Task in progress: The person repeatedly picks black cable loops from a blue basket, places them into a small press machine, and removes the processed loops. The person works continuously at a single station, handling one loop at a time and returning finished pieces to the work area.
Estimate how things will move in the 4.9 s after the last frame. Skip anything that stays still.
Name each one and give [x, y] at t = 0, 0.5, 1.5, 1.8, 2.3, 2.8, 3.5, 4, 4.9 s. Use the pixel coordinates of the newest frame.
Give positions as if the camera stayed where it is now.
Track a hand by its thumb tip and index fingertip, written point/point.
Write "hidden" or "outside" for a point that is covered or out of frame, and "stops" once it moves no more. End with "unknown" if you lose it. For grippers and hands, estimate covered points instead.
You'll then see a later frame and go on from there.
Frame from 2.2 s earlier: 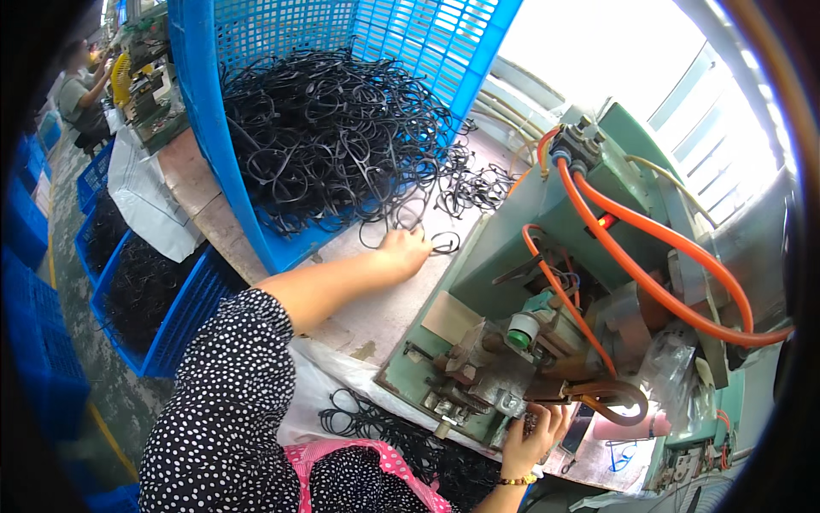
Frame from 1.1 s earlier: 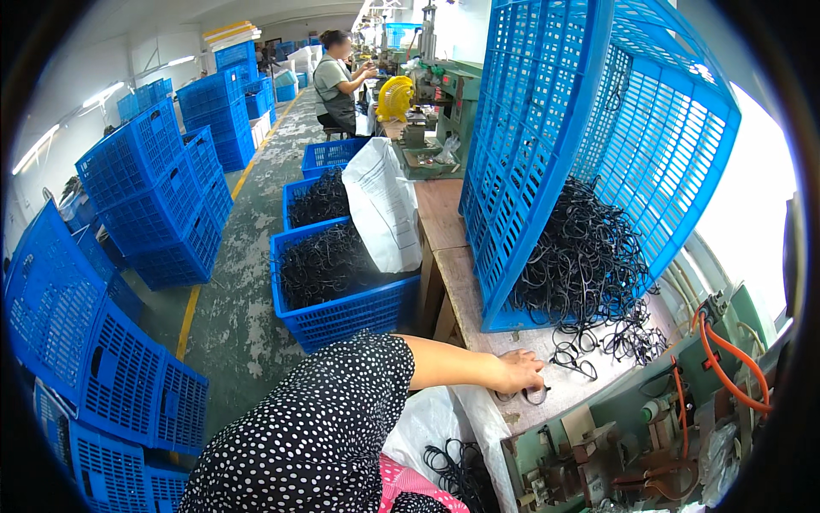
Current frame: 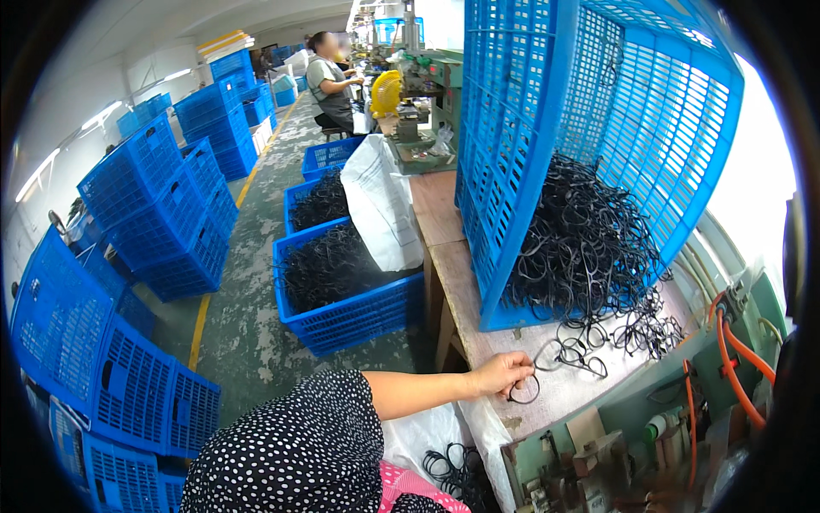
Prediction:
black eyeglass frame: [533, 373] [538, 362] [636, 418] [617, 448] [609, 505] outside outside outside hidden
black eyeglass frame: hidden hidden hidden hidden hidden [612, 397] [568, 365] [571, 375] [645, 440]
left hand: [530, 368]/[530, 372] [539, 358]/[539, 361] [636, 420]/[645, 414] [614, 467]/[627, 461] [597, 506]/[610, 497] outside/[612, 502] [555, 379]/[571, 361] [565, 352]/[570, 360] [629, 416]/[632, 417]
right hand: outside outside [595, 493]/[634, 490] [598, 506]/[637, 496] outside outside outside outside [596, 504]/[628, 500]

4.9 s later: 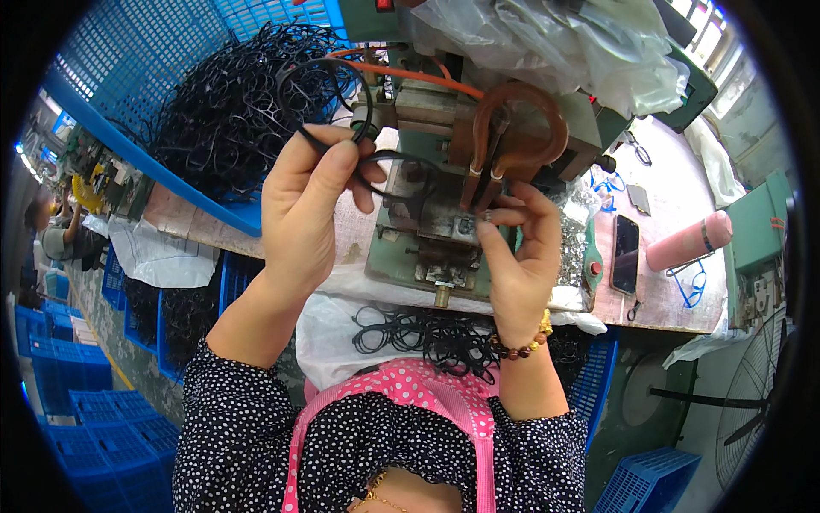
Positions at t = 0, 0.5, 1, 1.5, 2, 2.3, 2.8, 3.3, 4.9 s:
black eyeglass frame: [359, 144] [393, 180] [484, 210] [503, 219] [505, 214] [505, 214] [505, 214] [505, 214] hidden
black eyeglass frame: hidden hidden [316, 183] [316, 183] [316, 183] [338, 177] [338, 186] [393, 163] [513, 208]
left hand: [338, 148]/[356, 143] [396, 198]/[402, 184] [467, 230]/[460, 218] [479, 241]/[463, 220] [361, 175]/[363, 157] [335, 173]/[347, 164] [308, 173]/[328, 186] [350, 171]/[379, 156] [454, 225]/[451, 206]
right hand: [484, 227]/[514, 190] [468, 223]/[500, 174] [587, 247]/[599, 221] [554, 273]/[559, 257] [563, 254]/[568, 253] [563, 256]/[564, 250] [547, 260]/[549, 250] [516, 221]/[527, 198] [546, 250]/[549, 245]

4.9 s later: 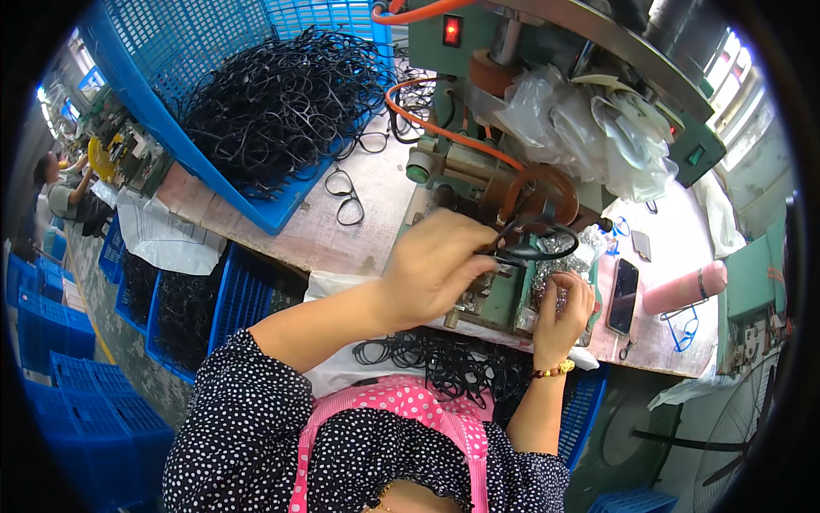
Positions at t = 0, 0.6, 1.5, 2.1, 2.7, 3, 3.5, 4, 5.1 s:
black eyeglass frame: [532, 245] [425, 224] [425, 224] hidden hidden hidden hidden hidden hidden
black eyeglass frame: [345, 196] [370, 191] [447, 240] [459, 237] [502, 247] [533, 249] [537, 253] [537, 253] hidden
left hand: [480, 255]/[480, 237] [372, 205]/[362, 202] [428, 248]/[450, 248] [455, 254]/[465, 241] [494, 271]/[491, 253] [508, 272]/[502, 248] [314, 121]/[312, 135] [294, 104]/[290, 110] [305, 98]/[310, 101]
right hand: [552, 286]/[556, 282] [553, 287]/[556, 282] [534, 265]/[544, 253] [497, 256]/[526, 222] [578, 296]/[585, 283] [547, 291]/[552, 288] [566, 292]/[568, 289] [558, 294]/[556, 286] [561, 299]/[562, 290]

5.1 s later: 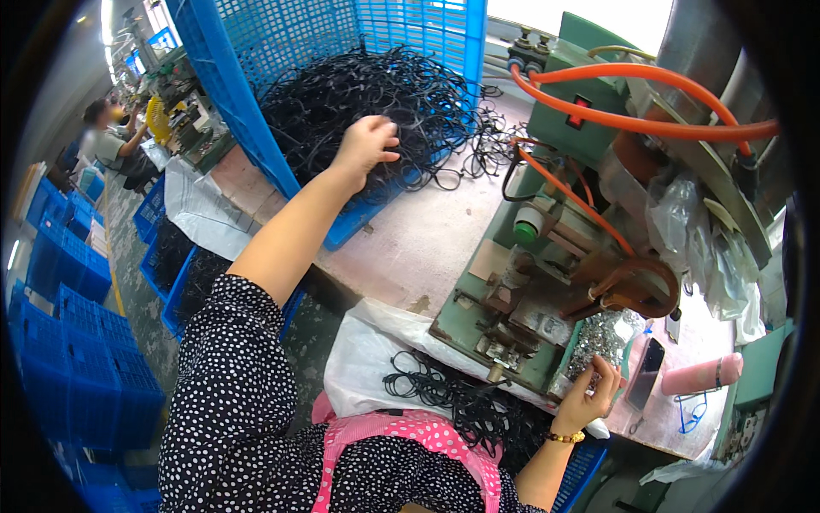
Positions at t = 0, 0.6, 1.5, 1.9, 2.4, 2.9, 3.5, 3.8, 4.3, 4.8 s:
tangled pile of black eyeglass frames: [365, 122] [366, 115] [378, 119] [375, 123] [374, 123] [379, 125] [389, 122] [387, 130] [394, 138] [396, 143]
left hand: [392, 121]/[394, 124] [362, 100]/[349, 66] [440, 161]/[458, 146] [426, 171]/[456, 155] [343, 145]/[300, 126] [353, 150]/[329, 102] [437, 142]/[451, 97] [433, 183]/[443, 138] [392, 196]/[423, 162] [365, 94]/[370, 89]

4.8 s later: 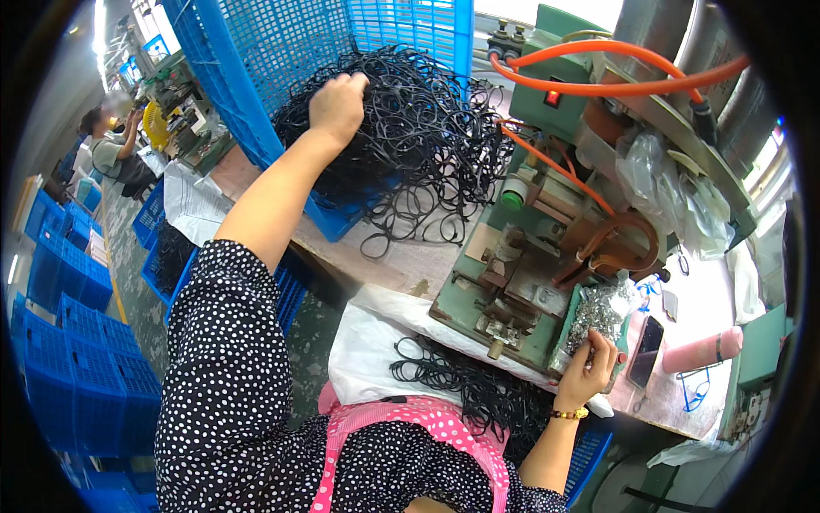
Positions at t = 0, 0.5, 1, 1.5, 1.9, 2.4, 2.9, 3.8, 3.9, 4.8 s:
black eyeglass frame: hidden hidden [410, 262] [447, 275] [456, 364] [444, 382] [431, 390] [497, 266] [534, 284] [575, 303]
left hand: [359, 90]/[364, 86] [368, 35]/[372, 31] [445, 183]/[472, 214] [500, 220]/[512, 242] [513, 322]/[516, 341] [509, 345]/[510, 357] [490, 358]/[486, 379] [514, 280]/[521, 269] [531, 293]/[534, 285] [555, 312]/[557, 290]
right hand: [591, 345]/[593, 333] [591, 346]/[594, 334] [552, 305]/[580, 279] [543, 294]/[580, 266] [509, 380]/[504, 367] [481, 393]/[477, 392] [492, 395]/[491, 382] [560, 314]/[582, 280] [575, 318]/[593, 286] [583, 346]/[589, 343]

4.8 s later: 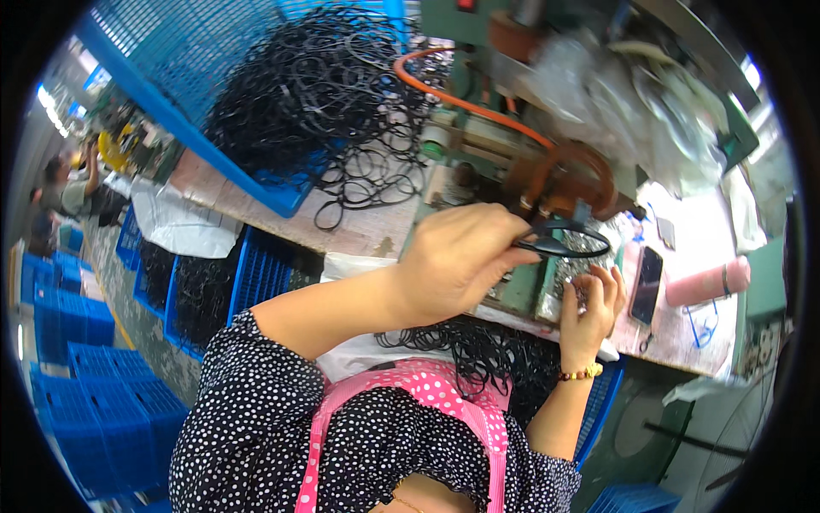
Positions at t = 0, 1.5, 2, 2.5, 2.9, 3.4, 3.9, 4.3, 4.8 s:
black eyeglass frame: hidden [384, 179] [470, 222] [438, 131] [535, 226] [550, 236] [567, 242] [559, 235] [559, 235]
left hand: [526, 259]/[523, 233] [359, 192]/[375, 173] [433, 213]/[445, 219] [411, 137]/[426, 131] [507, 242]/[505, 230] [516, 253]/[513, 235] [536, 260]/[527, 240] [402, 189]/[395, 165] [374, 176]/[383, 156]
right hand: [575, 287]/[581, 284] [589, 289]/[593, 282] [564, 261]/[574, 250] [512, 236]/[547, 201] [558, 248]/[577, 221] [610, 289]/[616, 278] [581, 280]/[585, 274] [593, 274]/[596, 267] [585, 274]/[587, 268]

